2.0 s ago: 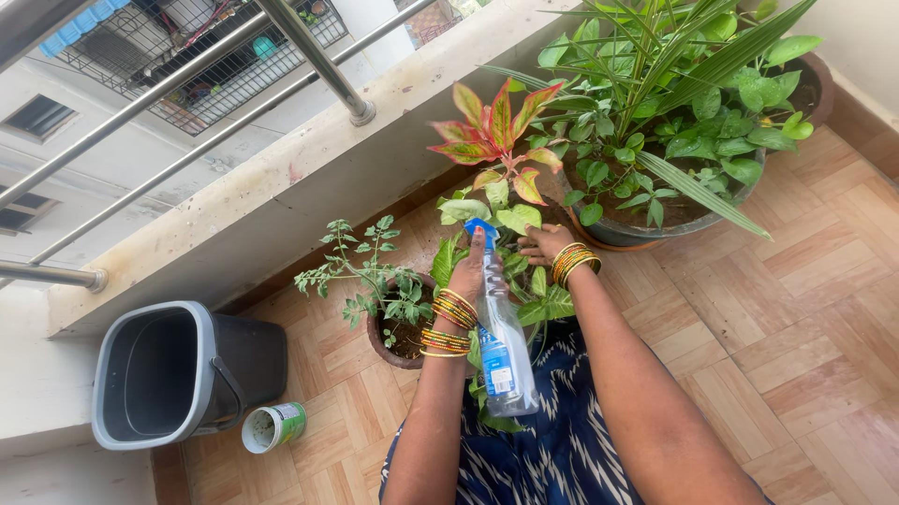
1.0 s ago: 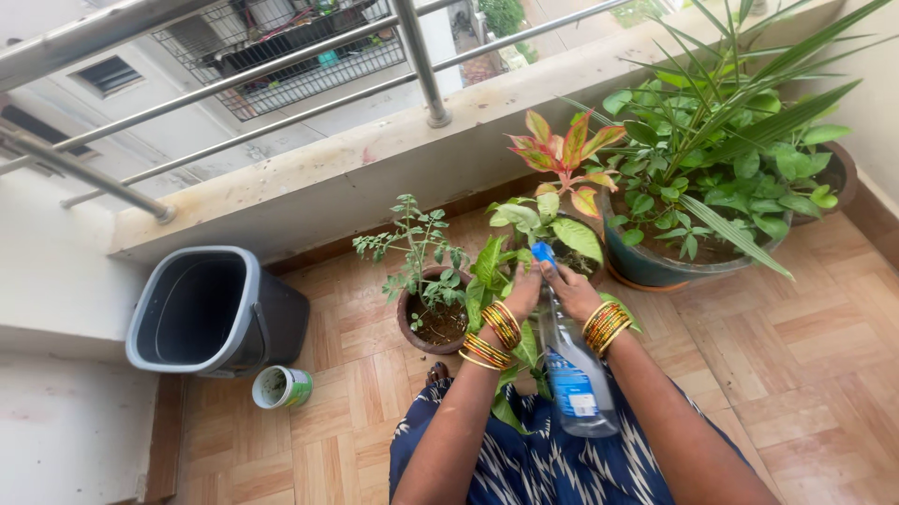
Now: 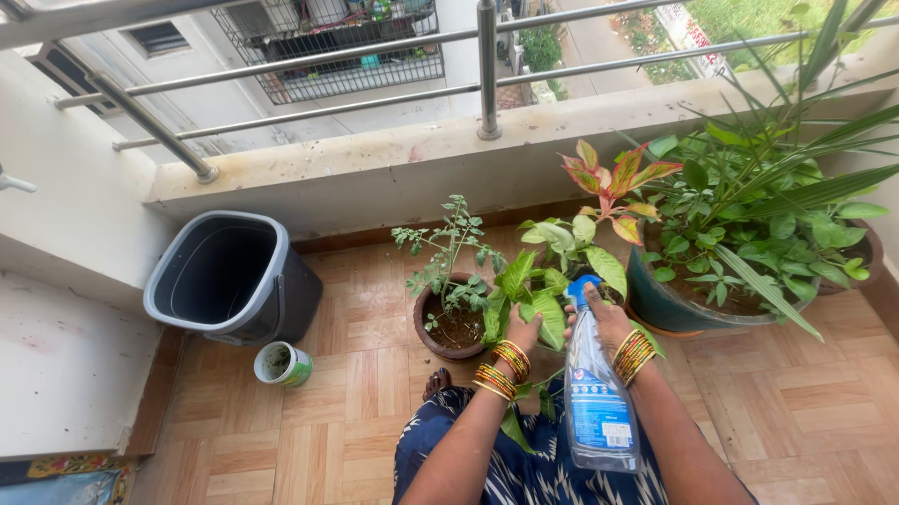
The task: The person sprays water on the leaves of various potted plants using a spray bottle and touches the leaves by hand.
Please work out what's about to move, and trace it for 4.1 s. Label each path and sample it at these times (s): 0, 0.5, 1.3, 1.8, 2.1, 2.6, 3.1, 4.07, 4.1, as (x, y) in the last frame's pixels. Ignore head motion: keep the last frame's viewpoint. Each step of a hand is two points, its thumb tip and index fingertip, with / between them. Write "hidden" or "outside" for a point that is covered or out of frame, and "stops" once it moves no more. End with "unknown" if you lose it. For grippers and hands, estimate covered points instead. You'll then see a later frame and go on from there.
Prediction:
clear spray bottle with blue nozzle: (596, 386) (599, 390) (622, 374) (616, 378) (615, 380) (602, 371) (593, 376) (602, 374) (606, 372)
left hand: (540, 313)/(523, 299) (555, 322)/(549, 296) (516, 303)/(517, 302) (510, 304)/(515, 305) stops
right hand: (589, 285)/(569, 309) (577, 290)/(564, 314) (618, 279)/(599, 305) (606, 283)/(590, 311) (600, 284)/(588, 310) (612, 277)/(600, 301) (591, 282)/(580, 305) (598, 283)/(584, 311) (600, 283)/(584, 312)

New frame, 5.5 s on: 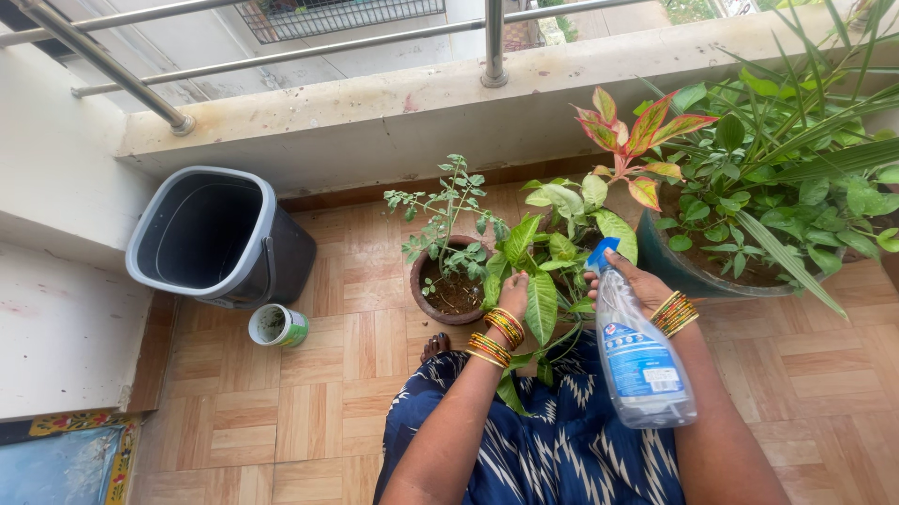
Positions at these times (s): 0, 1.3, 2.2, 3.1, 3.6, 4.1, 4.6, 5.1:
clear spray bottle with blue nozzle: (632, 345) (621, 356) (637, 303) (628, 303) (653, 315) (679, 327) (664, 346) (595, 354)
left hand: (524, 273)/(524, 275) (550, 277)/(534, 263) (524, 275)/(514, 268) (550, 258)/(541, 244) (578, 250)/(576, 246) (602, 271)/(596, 262) (611, 300)/(595, 279) (593, 282)/(591, 274)
right hand: (607, 252)/(591, 277) (587, 259)/(573, 283) (642, 218)/(620, 237) (656, 211)/(627, 229) (653, 218)/(622, 241) (666, 231)/(634, 254) (654, 243)/(630, 267) (624, 263)/(608, 285)

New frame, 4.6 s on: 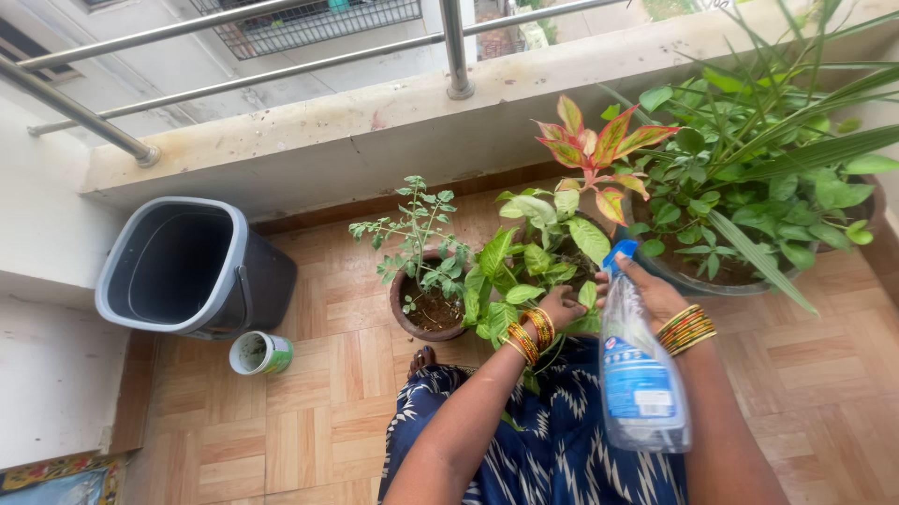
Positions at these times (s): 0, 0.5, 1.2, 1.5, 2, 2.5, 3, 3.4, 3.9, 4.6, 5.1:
clear spray bottle with blue nozzle: (636, 359) (571, 369) (536, 357) (537, 350) (540, 366) (549, 380) (555, 380) (556, 377) (533, 374) (529, 357) (532, 368)
left hand: (588, 310)/(572, 289) (568, 294)/(566, 285) (561, 290)/(561, 297) (555, 275)/(567, 291) (565, 279)/(566, 306) (585, 292)/(585, 322) (584, 292)/(593, 321) (579, 289)/(583, 312) (563, 288)/(564, 317) (549, 271)/(551, 298) (564, 282)/(566, 308)
right hand: (620, 257)/(599, 280) (594, 277)/(581, 298) (552, 273)/(547, 283) (601, 262)/(560, 271) (604, 277)/(605, 294) (620, 264)/(590, 281) (617, 263)/(586, 283) (617, 262)/(586, 282) (616, 262)/(586, 284) (608, 263)/(584, 285) (606, 264)/(585, 285)

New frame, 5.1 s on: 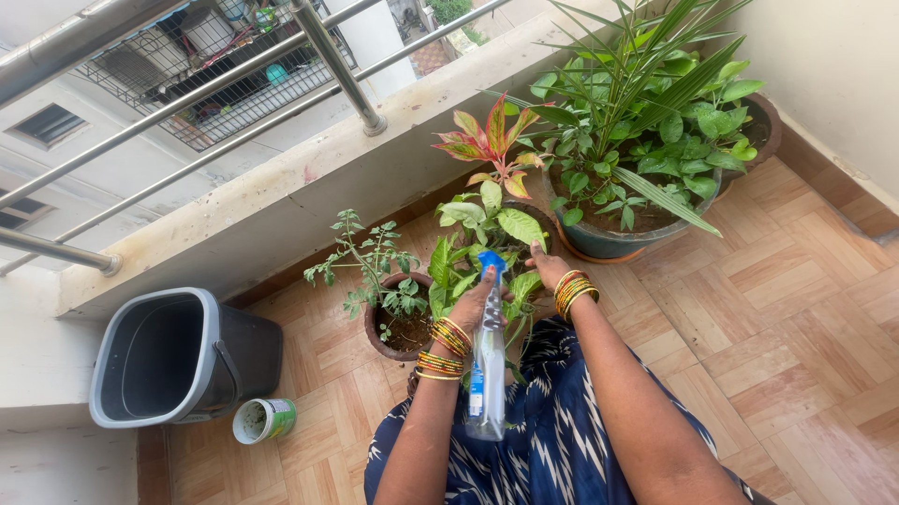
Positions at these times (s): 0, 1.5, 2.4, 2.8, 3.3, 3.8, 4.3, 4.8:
clear spray bottle with blue nozzle: (486, 356) (489, 357) (489, 363) (498, 370) (512, 370) (505, 363) (478, 322) (497, 299)
left hand: (489, 270)/(504, 293) (483, 271)/(500, 298) (498, 279)/(508, 306) (514, 285)/(521, 314) (519, 284)/(531, 311) (505, 278)/(525, 303) (472, 234)/(501, 257) (489, 219)/(511, 243)
right hand: (533, 241)/(527, 266) (532, 242)/(529, 266) (529, 247)/(532, 269) (530, 247)/(527, 269) (534, 244)/(526, 271) (534, 244)/(525, 272) (535, 220)/(539, 229) (517, 245)/(514, 244)

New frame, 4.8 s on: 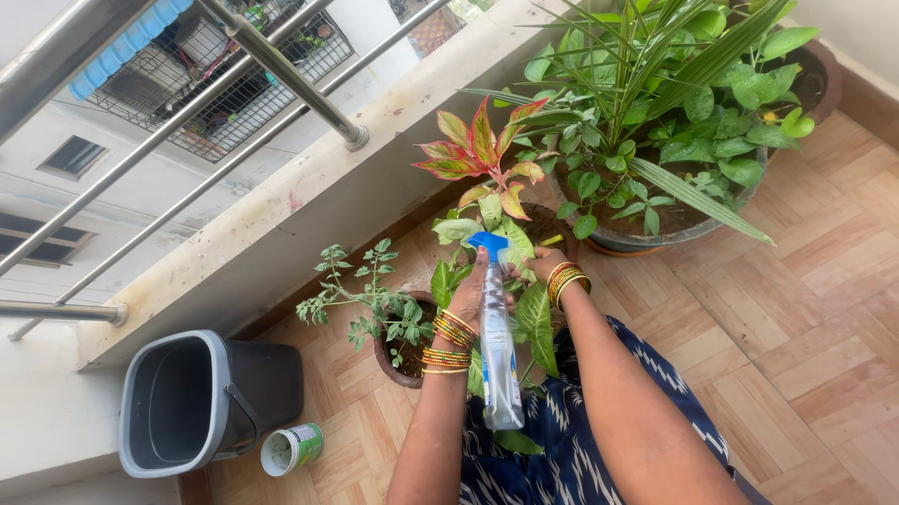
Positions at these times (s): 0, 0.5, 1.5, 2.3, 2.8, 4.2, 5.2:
clear spray bottle with blue nozzle: (496, 341) (497, 348) (493, 356) (531, 356) (530, 369) (527, 405) (598, 450)
left hand: (478, 252)/(508, 273) (481, 258)/(505, 281) (476, 266)/(502, 291) (481, 276)/(506, 273) (427, 329)/(441, 320) (438, 318)/(469, 306) (459, 360)/(476, 344)
right hand: (523, 260)/(520, 258) (521, 262)/(518, 260) (528, 227)/(511, 247) (493, 282)/(493, 277) (491, 286)/(498, 283) (457, 319)/(467, 334) (509, 350)/(516, 367)

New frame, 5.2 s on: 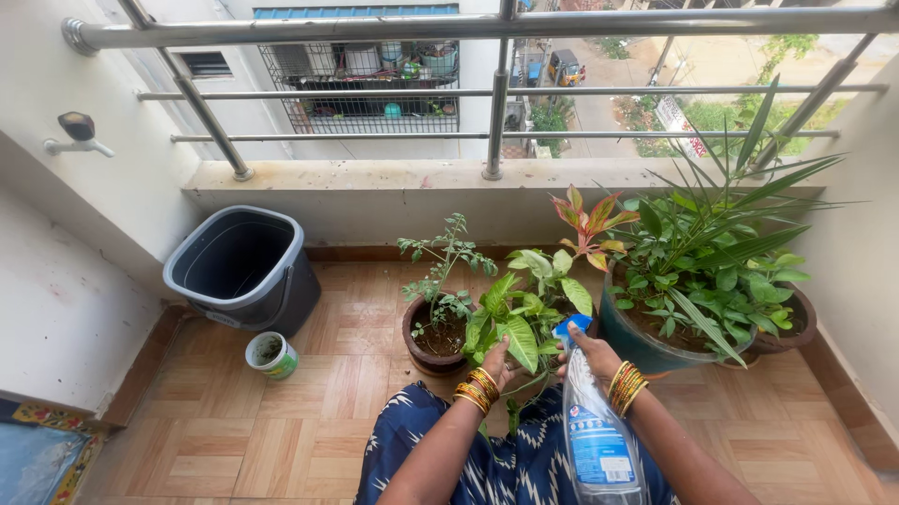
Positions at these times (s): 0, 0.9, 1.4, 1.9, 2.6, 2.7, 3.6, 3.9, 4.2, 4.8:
clear spray bottle with blue nozzle: (593, 425) (585, 412) (591, 415) (623, 415) (625, 414) (625, 412) (611, 434) (616, 427) (616, 424) (612, 415)
left hand: (509, 333)/(520, 335) (519, 336)/(519, 335) (547, 355)/(545, 342) (537, 374)/(533, 366) (520, 336)/(534, 365) (517, 333)/(534, 360) (507, 319)/(533, 332) (502, 317)/(524, 325) (498, 317)/(523, 325) (509, 334)/(502, 351)
right hand: (572, 326)/(560, 348) (555, 326)/(550, 348) (559, 328)/(557, 350) (596, 319)/(587, 341) (603, 320)/(585, 339) (601, 316)/(583, 335) (569, 333)/(567, 359) (579, 328)/(576, 352) (584, 324)/(579, 347) (595, 318)/(583, 338)

